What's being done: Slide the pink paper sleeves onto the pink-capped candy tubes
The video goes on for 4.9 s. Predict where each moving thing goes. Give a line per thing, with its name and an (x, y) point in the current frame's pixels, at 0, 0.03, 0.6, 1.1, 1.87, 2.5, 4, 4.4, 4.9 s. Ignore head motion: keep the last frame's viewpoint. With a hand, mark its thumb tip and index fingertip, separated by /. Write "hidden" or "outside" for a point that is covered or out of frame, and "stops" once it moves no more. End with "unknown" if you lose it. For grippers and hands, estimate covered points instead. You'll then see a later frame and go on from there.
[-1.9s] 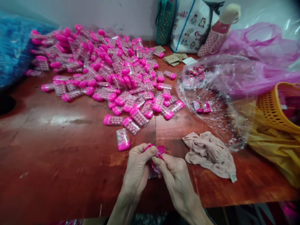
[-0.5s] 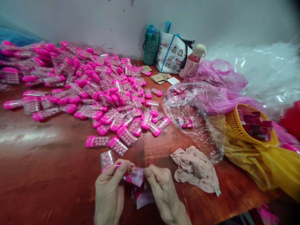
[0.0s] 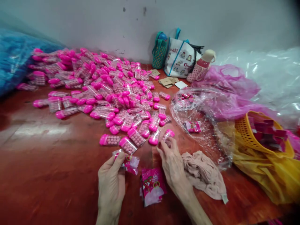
pink printed sleeve: (128, 162) (128, 162) (125, 144) (106, 158) (97, 165) (118, 160) (136, 156) (135, 155) (138, 154)
pink-capped candy tube: (121, 162) (121, 162) (121, 162) (121, 162) (126, 171) (150, 156) hidden hidden hidden
pink-capped candy tube: (128, 146) (128, 146) (128, 151) (128, 157) (130, 147) stops
pink-capped candy tube: (136, 137) (136, 137) (136, 137) (137, 158) (138, 145) stops
pink-capped candy tube: (167, 136) (167, 136) (168, 137) (172, 141) stops
pink-capped candy tube: hidden hidden hidden (148, 152) (147, 144) stops
left hand: (128, 154)/(125, 153) (127, 153)/(124, 152) (121, 140)/(120, 140) (103, 150)/(100, 152) (89, 157)/(91, 159) (115, 157)/(118, 154) (134, 152)/(134, 152) (135, 156)/(137, 154) (137, 157)/(140, 162)
right hand: (162, 147)/(160, 139) (164, 148)/(160, 142) (142, 125)/(147, 117) (154, 148)/(150, 145) (120, 164)/(129, 156) (145, 150)/(158, 146) (143, 157)/(145, 143) (142, 157)/(145, 156) (150, 150)/(149, 156)

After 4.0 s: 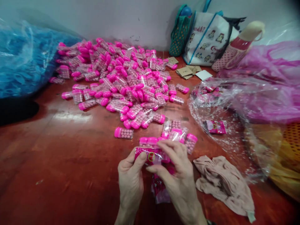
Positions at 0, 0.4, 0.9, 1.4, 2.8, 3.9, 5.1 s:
pink printed sleeve: (149, 156) (148, 156) (152, 154) (149, 157) (144, 152) (142, 151) (143, 145)
left hand: (147, 152)/(147, 151) (149, 156)/(150, 155) (150, 157)/(153, 163) (150, 159)/(151, 155) (136, 145)/(137, 146) (138, 144)/(137, 145) (159, 153)/(158, 146)
right hand: (156, 158)/(159, 144) (156, 159)/(159, 159) (165, 152)/(163, 158) (157, 153)/(159, 157) unknown

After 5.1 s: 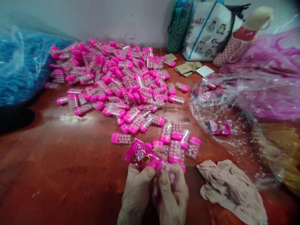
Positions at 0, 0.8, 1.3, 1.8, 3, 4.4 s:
pink printed sleeve: (139, 154) (143, 150) (141, 146) (168, 144) (195, 161) (177, 154)
pink-capped candy tube: (162, 167) (159, 176) (148, 167) (163, 165) (170, 170) (173, 186)
left hand: (157, 166)/(156, 155) (156, 160)/(160, 160) (148, 158)/(152, 165) (168, 167)/(170, 164) (180, 179)/(175, 174) (165, 170)/(177, 160)
right hand: (164, 173)/(159, 176) (152, 180)/(152, 170) (170, 173)/(161, 168) (170, 156)/(167, 168) (177, 162)/(175, 162) (176, 175)/(174, 189)

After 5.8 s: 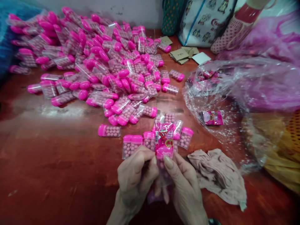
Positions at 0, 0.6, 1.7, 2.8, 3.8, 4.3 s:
pink printed sleeve: (165, 139) (152, 141) (148, 146) (156, 133) (162, 132) (151, 137)
pink-capped candy tube: (165, 165) (159, 161) (157, 164) (159, 156) (163, 154) (155, 158)
left hand: (153, 160)/(157, 162) (154, 154)/(159, 149) unknown
right hand: (163, 157)/(160, 166) (157, 161)/(152, 162) (158, 171)/(157, 158) (164, 153)/(156, 166) (165, 154)/(157, 168) (158, 163)/(155, 161)

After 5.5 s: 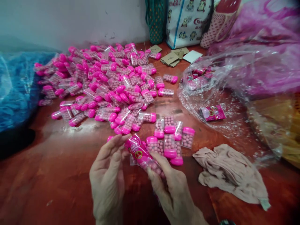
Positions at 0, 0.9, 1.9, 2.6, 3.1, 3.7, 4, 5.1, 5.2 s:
pink printed sleeve: (138, 151) (136, 164) (138, 148) (142, 144) (146, 143) (149, 139) (150, 139) (143, 146) (142, 147)
pink-capped candy tube: (152, 166) (147, 172) (153, 162) (153, 160) (153, 159) (156, 158) (156, 158) (150, 163) (150, 163)
left hand: (124, 147)/(120, 136) (124, 147)/(127, 153) (147, 156)/(148, 154) (147, 158)/(148, 160) (148, 156)/(149, 158) (148, 158)/(152, 149) (148, 159)/(153, 153) unknown
right hand: (153, 173)/(150, 152) (149, 172)/(141, 157) (152, 167)/(148, 162) (156, 162)/(153, 166) (156, 158)/(153, 168) (159, 152)/(155, 165) (158, 154)/(154, 167) (154, 161)/(148, 169) (154, 165)/(148, 162)

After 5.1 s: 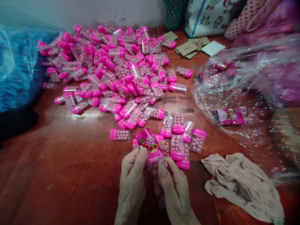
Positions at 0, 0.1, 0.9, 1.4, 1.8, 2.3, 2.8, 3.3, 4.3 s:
pink printed sleeve: (149, 145) (148, 146) (146, 148) (157, 151) (214, 160) (221, 153) (229, 174) (206, 153) (204, 148)
pink-capped candy tube: (156, 164) (156, 165) (157, 172) (170, 184) (190, 194) (187, 180) (188, 191) (181, 180) (180, 170)
right hand: (160, 164)/(153, 170) (161, 169)/(153, 163) (159, 186)/(159, 163) (190, 199)/(177, 170) (199, 182)/(188, 182) (193, 176)/(191, 169) (181, 174)/(175, 165) (193, 179)/(185, 182) (196, 165)/(189, 169)

